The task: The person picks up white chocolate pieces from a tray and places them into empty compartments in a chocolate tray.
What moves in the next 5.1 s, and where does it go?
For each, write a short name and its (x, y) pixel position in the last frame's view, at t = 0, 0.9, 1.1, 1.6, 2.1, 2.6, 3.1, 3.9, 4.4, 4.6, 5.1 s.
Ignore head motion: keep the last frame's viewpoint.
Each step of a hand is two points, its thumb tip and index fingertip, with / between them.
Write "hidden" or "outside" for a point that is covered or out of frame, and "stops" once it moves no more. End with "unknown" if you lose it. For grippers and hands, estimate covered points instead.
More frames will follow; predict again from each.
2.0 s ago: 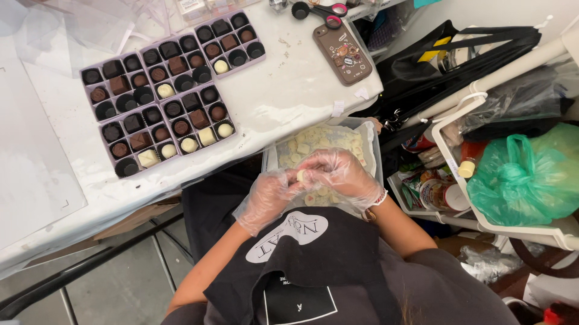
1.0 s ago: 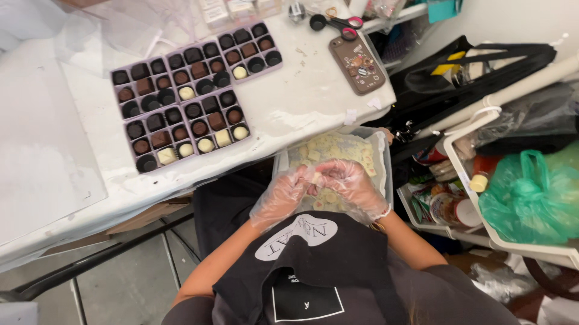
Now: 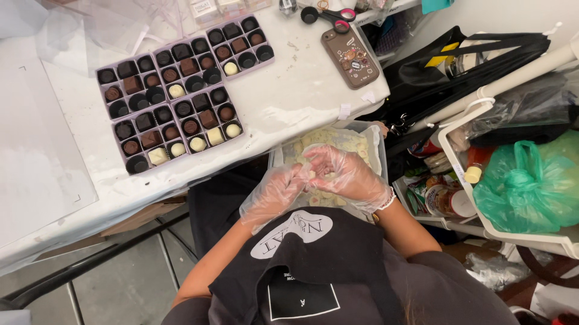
round white chocolate: (311, 174) hidden hidden (281, 42) (266, 54) stops
square white chocolate: hidden hidden hidden hidden hidden hidden hidden (347, 169) (319, 172) (321, 168) (322, 160)
left hand: (307, 179)/(303, 188) (309, 184)/(312, 193) (309, 182)/(309, 190) (310, 170)/(311, 179) (307, 173)/(312, 177) (306, 171)/(310, 175) (303, 168)/(304, 170) (318, 178)/(320, 156) (318, 181)/(316, 166) (317, 178)/(318, 163) (311, 173)/(320, 158)
right hand: (308, 178)/(306, 154) (313, 196)/(307, 174) (310, 196)/(304, 176) (276, 47)/(272, 30) (261, 54)/(261, 53) (263, 43)/(260, 50) (360, 137)/(357, 138) (351, 175)/(337, 158) (322, 182)/(312, 163) (321, 176)/(317, 159) (318, 168)/(319, 149)

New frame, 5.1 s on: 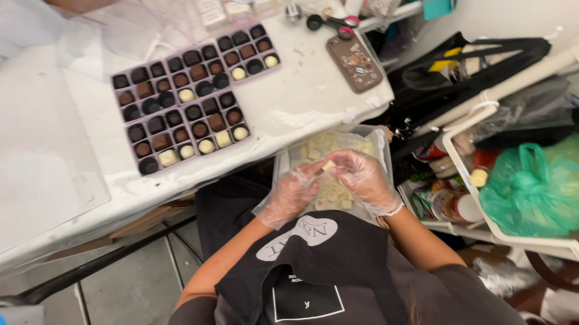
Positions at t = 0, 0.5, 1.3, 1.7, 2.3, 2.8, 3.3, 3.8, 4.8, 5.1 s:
square white chocolate: (328, 166) (323, 174) (283, 68) (252, 68) (251, 69) (252, 69) (252, 70) (253, 68) (247, 61) (243, 65)
left hand: (318, 178)/(327, 164) (327, 182)/(322, 161) (308, 186)/(316, 180) (310, 194)/(318, 182) (310, 193)/(318, 182) (308, 193)/(318, 182) (309, 195)/(317, 183) (313, 192)/(318, 183) (312, 193)/(313, 185) (299, 190)/(308, 184)
right hand: (325, 174)/(326, 155) (312, 186)/(309, 165) (281, 79)/(276, 63) (256, 70)/(242, 62) (252, 70)/(240, 64) (256, 72)/(253, 70) (258, 67)/(252, 72) (258, 72)/(245, 64) (250, 67)/(240, 55) (249, 69)/(235, 62)

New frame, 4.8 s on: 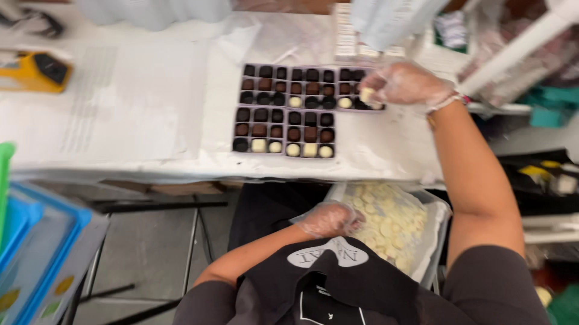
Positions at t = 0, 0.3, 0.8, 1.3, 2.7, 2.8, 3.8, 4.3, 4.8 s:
left hand: (362, 231)/(363, 224) (349, 223)/(359, 221) (352, 227)/(365, 222) (350, 227)/(364, 222) (375, 208)/(375, 199) (375, 200)/(372, 193) (371, 203)/(373, 199) (374, 203)/(376, 197) (387, 253)/(394, 223)
right hand: (369, 99)/(363, 87) (369, 101)/(358, 91) (371, 105)/(361, 94) (368, 108)/(358, 97) (411, 213)/(409, 219) (396, 227)/(393, 220) (401, 265)/(398, 252) (389, 252)/(385, 238) (393, 243)/(395, 229)

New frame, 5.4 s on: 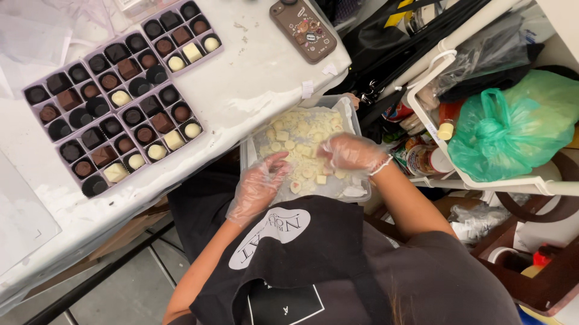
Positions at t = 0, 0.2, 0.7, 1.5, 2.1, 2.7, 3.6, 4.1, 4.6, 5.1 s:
square white chocolate: (321, 168) (326, 169) (302, 169) (291, 161) (284, 161) (289, 156) (207, 92) (134, 91) (139, 95) (137, 99)
left hand: (290, 168)/(288, 154) (287, 167)/(288, 154) (304, 180)/(297, 158) (292, 169)/(286, 157) (268, 171)/(270, 174) (279, 166)/(281, 158) (278, 172)/(284, 166) stops
right hand: (318, 168)/(322, 162) (326, 175)/(326, 168) (305, 172)/(296, 155) (287, 153)/(281, 164) (275, 171)/(274, 163) (275, 174)/(285, 158) (194, 105)/(182, 92) (122, 99)/(109, 90) (131, 100)/(121, 98) (127, 94)/(127, 110)

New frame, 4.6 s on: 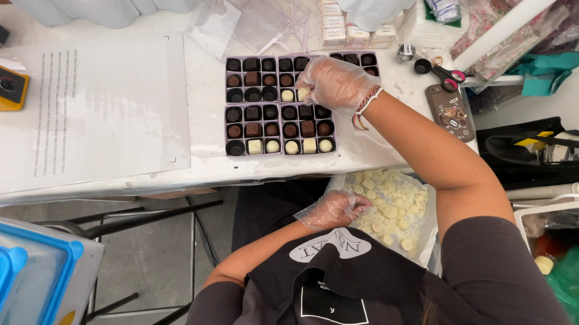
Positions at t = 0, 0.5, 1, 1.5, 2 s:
left hand: (365, 208)/(370, 207) (365, 209)/(370, 206) (376, 199)/(372, 194) (383, 195)/(383, 187) (381, 197)/(382, 191)
right hand: (307, 96)/(298, 91) (310, 91)/(302, 101) (427, 170)/(426, 173) (416, 235)/(415, 235) (429, 240)/(414, 225)

